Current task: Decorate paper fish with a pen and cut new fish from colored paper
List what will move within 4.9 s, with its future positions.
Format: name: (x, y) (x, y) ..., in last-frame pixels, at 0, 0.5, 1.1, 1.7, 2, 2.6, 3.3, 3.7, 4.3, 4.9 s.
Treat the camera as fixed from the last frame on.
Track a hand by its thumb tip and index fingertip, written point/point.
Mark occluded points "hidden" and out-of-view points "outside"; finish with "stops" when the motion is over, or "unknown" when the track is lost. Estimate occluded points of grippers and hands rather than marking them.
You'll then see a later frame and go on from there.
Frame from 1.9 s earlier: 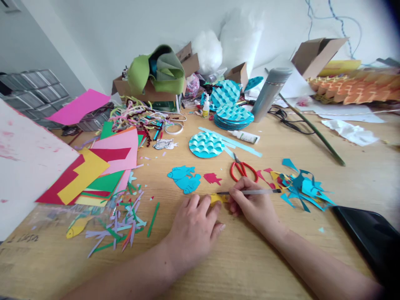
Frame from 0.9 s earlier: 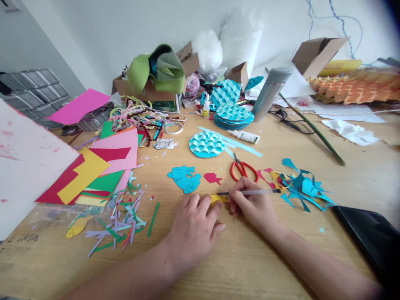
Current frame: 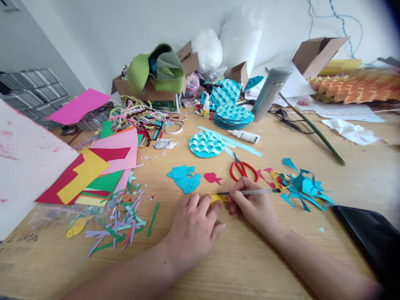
left hand: (223, 225)/(220, 204) (223, 224)/(220, 204) (222, 224)/(221, 204) (222, 224)/(221, 204) (223, 224)/(220, 204) (223, 224)/(220, 204) (201, 209)/(219, 202) stops

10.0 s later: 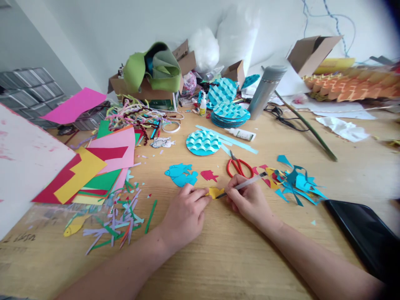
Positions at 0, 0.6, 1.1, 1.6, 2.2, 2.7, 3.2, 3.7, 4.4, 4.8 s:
gray pen with black tip: (241, 185) (245, 185) (242, 185) (244, 184) (244, 184) (245, 185) (244, 184) (243, 185) (255, 184) (251, 190)
right hand: (224, 190)/(230, 193) (228, 189)/(233, 193) (226, 190)/(230, 193) (227, 190)/(232, 192) (228, 189)/(232, 193) (229, 189)/(233, 192) (227, 190)/(232, 192) (226, 190)/(231, 192) (235, 177)/(239, 184) (233, 179)/(230, 180)

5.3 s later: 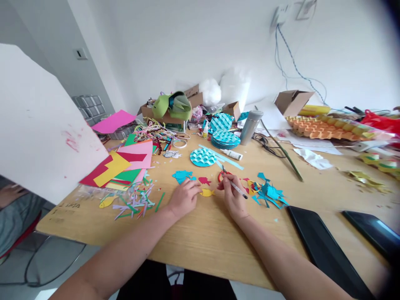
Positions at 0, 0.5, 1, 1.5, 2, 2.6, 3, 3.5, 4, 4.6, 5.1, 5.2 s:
gray pen with black tip: (235, 187) (231, 186) (230, 183) (234, 190) (236, 193) (225, 193) (229, 192) (234, 190) (230, 191) (230, 190) (219, 191) (220, 189)
left hand: (193, 193)/(203, 193) (185, 186)/(192, 191) (184, 186)/(191, 192) (187, 187)/(192, 196) (189, 197)/(201, 193) (189, 201)/(203, 191) (188, 200)/(203, 189) (188, 200)/(203, 187) (188, 200)/(202, 187) (187, 199)/(202, 188) (195, 197)/(205, 191) (198, 197)/(205, 194)
right hand: (225, 177)/(222, 179) (225, 178)/(221, 179) (224, 178)/(220, 181) (224, 180)/(220, 182) (223, 181)/(220, 182) (218, 185)/(215, 190) (219, 183)/(217, 188) (223, 182)/(220, 184) (219, 183)/(217, 188) (220, 181)/(217, 184) (214, 185)/(209, 183) (215, 184)/(210, 182)

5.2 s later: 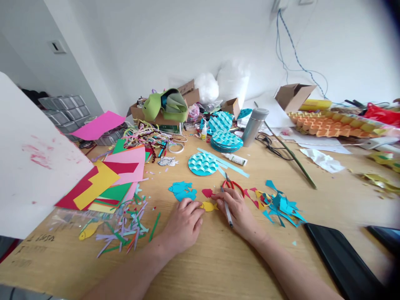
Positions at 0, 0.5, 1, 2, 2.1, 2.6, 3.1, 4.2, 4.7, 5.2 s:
gray pen with black tip: (226, 207) (225, 208) (227, 208) (222, 210) (223, 210) (231, 209) (230, 210) (240, 199) (224, 202) (224, 201)
left hand: (200, 218)/(208, 213) (201, 219)/(208, 214) (202, 220)/(209, 215) (202, 221)/(208, 217) (202, 221)/(209, 218) (199, 216)/(205, 208) (199, 214)/(204, 210) (201, 198)/(205, 192) (194, 208)/(204, 199) (195, 209)/(204, 196)
right hand: (219, 201)/(213, 198) (217, 202)/(209, 197) (219, 201)/(211, 197) (216, 206)/(208, 199) (216, 205)/(208, 198) (223, 203)/(215, 197) (222, 203)/(214, 198) (233, 191)/(228, 188) (219, 196)/(214, 194) (219, 195)/(212, 193)

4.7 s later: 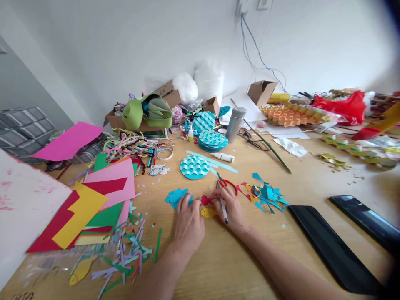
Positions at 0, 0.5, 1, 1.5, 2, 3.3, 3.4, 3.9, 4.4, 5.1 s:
gray pen with black tip: (223, 203) (222, 203) (225, 206) (237, 190) (225, 192) stops
left hand: (194, 215)/(203, 204) (195, 215)/(202, 201) (197, 217)/(204, 202) (200, 218)/(207, 203) (202, 216)/(207, 204) (201, 215)/(208, 204) (201, 215)/(208, 204) (202, 214)/(207, 203) stops
right hand: (216, 199)/(212, 198) (217, 198)/(210, 197) (219, 199)/(214, 201) (226, 181)/(219, 178) (211, 191)/(213, 192) (213, 193)/(218, 194) (213, 192)/(218, 193) stops

